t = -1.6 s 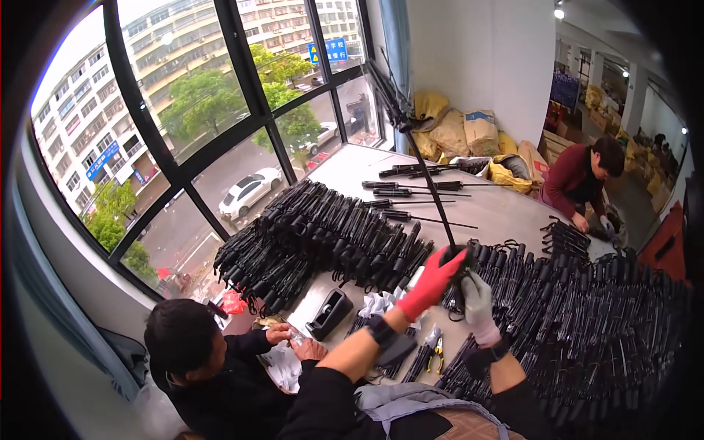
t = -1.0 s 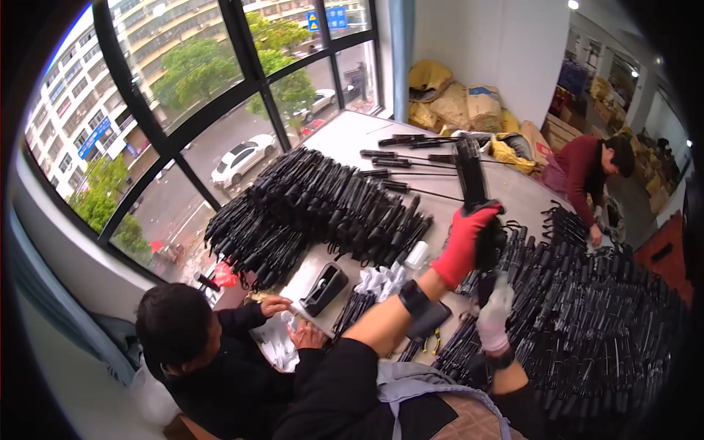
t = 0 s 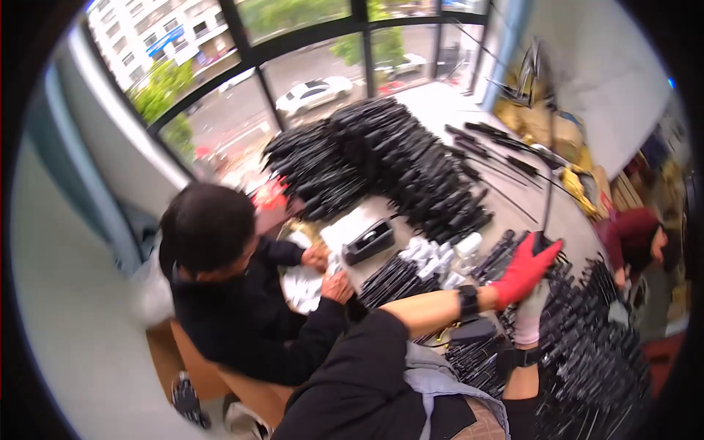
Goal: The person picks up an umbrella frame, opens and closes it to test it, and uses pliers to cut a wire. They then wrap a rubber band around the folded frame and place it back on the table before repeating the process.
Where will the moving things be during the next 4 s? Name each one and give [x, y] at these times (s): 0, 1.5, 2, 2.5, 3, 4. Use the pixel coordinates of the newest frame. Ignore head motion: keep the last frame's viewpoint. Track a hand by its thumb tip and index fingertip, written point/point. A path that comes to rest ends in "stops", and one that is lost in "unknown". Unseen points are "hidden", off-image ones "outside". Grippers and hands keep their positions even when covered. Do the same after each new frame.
black folding umbrella frame: [548, 165] [515, 232] [506, 278] [445, 271] [413, 288] [462, 326]
yellow-handled pliers: [452, 329] [452, 329] [452, 329] [452, 329] [491, 323] [526, 319]
thin yellow rubber band: hidden hidden [525, 273] hidden hidden [476, 319]
left hand: [558, 246]/[552, 248] [537, 217]/[539, 218] [495, 292]/[501, 276] [456, 271]/[459, 272] [426, 281]/[430, 288] [468, 341]/[470, 329]
right hand: [532, 283]/[535, 272] [519, 294]/[519, 279] [528, 285]/[539, 256] [474, 309]/[475, 308] [486, 331]/[487, 329] [529, 329]/[532, 318]

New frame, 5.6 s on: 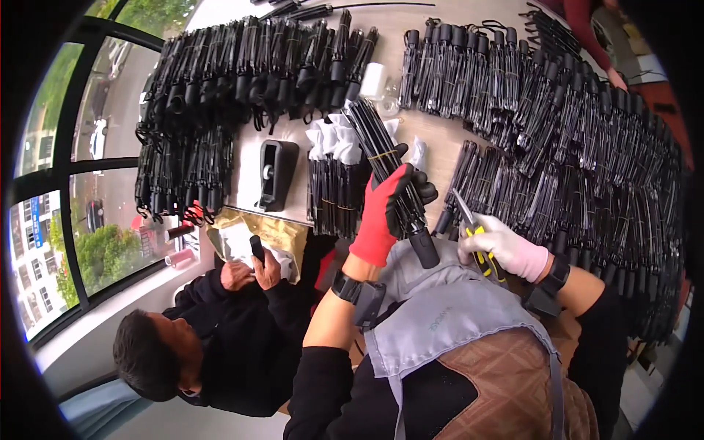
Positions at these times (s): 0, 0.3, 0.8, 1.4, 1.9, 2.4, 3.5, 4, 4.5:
black folding umbrella frame: [393, 181] [396, 183] [405, 182] [383, 193] [384, 191] [381, 191] [359, 202] [199, 166] hidden
yellow-handled pliers: [475, 231] [488, 234] [473, 197] [455, 231] [446, 236] [444, 238] [445, 194] [430, 195] [430, 195]
thin yellow rubber band: [383, 155] [387, 156] [401, 153] [367, 168] [371, 166] [370, 167] [339, 179] hidden hidden
left hand: [404, 167]/[408, 157] [410, 171]/[411, 158] [430, 176]/[421, 159] [401, 178]/[388, 173] [401, 179]/[393, 173] [403, 180]/[389, 173] [361, 190]/[360, 174] [203, 171]/[192, 164] [248, 173]/[236, 165]
right hand: [467, 237]/[469, 242] [482, 248]/[484, 243] [468, 196]/[469, 189] [456, 236]/[462, 223] [449, 245]/[454, 230] [447, 249]/[451, 230] [432, 192]/[438, 191] [454, 186]/[456, 181] [515, 48]/[528, 45]

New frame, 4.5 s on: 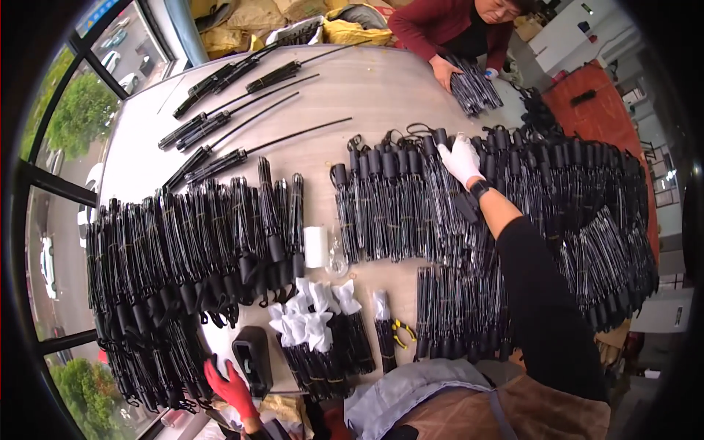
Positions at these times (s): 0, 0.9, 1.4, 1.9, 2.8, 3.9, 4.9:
black folding umbrella frame: [456, 176] [438, 305] [368, 366] [387, 365] [415, 364] [384, 370] [314, 374]
thin yellow rubber band: hidden hidden [361, 358] [396, 379] hidden hidden hidden
left hand: [225, 364]/[210, 359] [461, 302]/[445, 274] [397, 369]/[384, 345] [404, 368]/[375, 345] [411, 372]/[435, 358] [445, 375]/[446, 331] [69, 326]/[83, 239]
right hand: [446, 147]/[457, 135] [449, 341]/[441, 359] [440, 366]/[436, 348] [415, 379]/[415, 370] [452, 377]/[433, 370] [425, 398]/[401, 372] [487, 348]/[474, 343]

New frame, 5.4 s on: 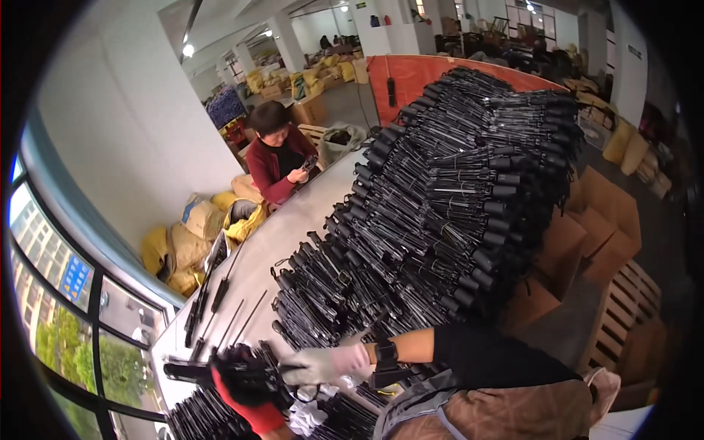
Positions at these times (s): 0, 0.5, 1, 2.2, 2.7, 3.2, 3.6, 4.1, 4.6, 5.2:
black folding umbrella frame: [231, 376] [166, 324] [242, 385] [282, 395] [295, 393] outside outside outside stops
black folding umbrella frame: hidden hidden hidden hidden hidden hidden hidden [317, 358] [324, 377] [329, 387]
thin yellow rubber band: hidden hidden hidden hidden hidden hidden hidden [330, 351] [302, 349] [303, 358]
left hand: [206, 362]/[218, 352] [237, 366]/[246, 347] [211, 403]/[208, 385] [266, 392]/[270, 379] [315, 402]/[300, 394] outside outside [322, 355]/[298, 341] [325, 371]/[323, 361] [338, 386]/[326, 382]
right hand: [284, 377]/[285, 380] [271, 379]/[269, 375] [326, 381]/[310, 377] [326, 339]/[321, 346] [285, 387]/[261, 374] [326, 302]/[322, 284] [339, 281]/[341, 266] [324, 340]/[326, 357] [303, 355]/[295, 339] [313, 367]/[304, 347]

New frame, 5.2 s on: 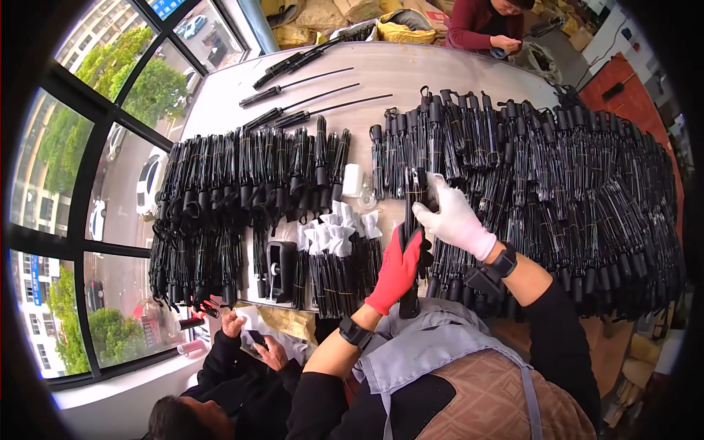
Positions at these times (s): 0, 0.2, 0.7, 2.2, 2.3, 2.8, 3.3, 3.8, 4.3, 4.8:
black folding umbrella frame: [412, 240] [414, 237] [404, 222] [363, 132] [361, 108] [277, 66] [309, 187] [347, 182] [286, 66] [314, 171]
left hand: [423, 248]/[417, 233] [424, 241]/[415, 226] [413, 228]/[400, 207] [408, 111]/[396, 103] [401, 114]/[390, 112] [430, 153]/[415, 149] [248, 94]/[275, 87] [382, 94]/[379, 88] [424, 126]/[413, 132] [217, 154]/[242, 127]
right hand: [420, 207]/[425, 180] [430, 202]/[432, 175] [416, 235]/[415, 224] [427, 187]/[425, 167] [422, 149]/[410, 141] [430, 177]/[418, 166] [492, 263]/[478, 265] [437, 188]/[424, 191] [429, 170]/[417, 162] [506, 271]/[489, 277]

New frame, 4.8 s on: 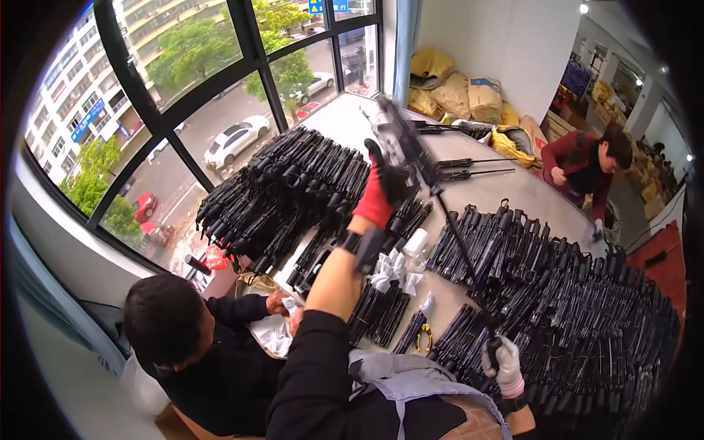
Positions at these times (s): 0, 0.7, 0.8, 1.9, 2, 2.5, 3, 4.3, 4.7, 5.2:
black folding umbrella frame: [435, 192] [448, 231] [446, 235] [344, 240] [317, 221] [269, 249] [305, 261] stops
black folding umbrella frame: hidden hidden hidden hidden hidden hidden [526, 264] [399, 277] [440, 298] [454, 274]
thin yellow rubber band: hidden hidden hidden hidden hidden hidden hidden [448, 278] [499, 294] hidden
left hand: [362, 151]/[381, 147] [449, 199]/[465, 206] [449, 204]/[464, 212] [362, 248]/[357, 228] [334, 227]/[327, 204] [285, 243]/[286, 229] [387, 241]/[392, 219] [405, 287]/[408, 270] [440, 308]/[445, 293] [467, 275]/[478, 275]
right hand: [503, 346]/[486, 351] [481, 274]/[477, 260] [482, 276]/[478, 261] [512, 256]/[519, 255] [529, 266]/[540, 269] [548, 275]/[550, 282] [538, 284]/[537, 270] [452, 289]/[450, 292] [506, 301]/[497, 314] [501, 302]/[490, 301]

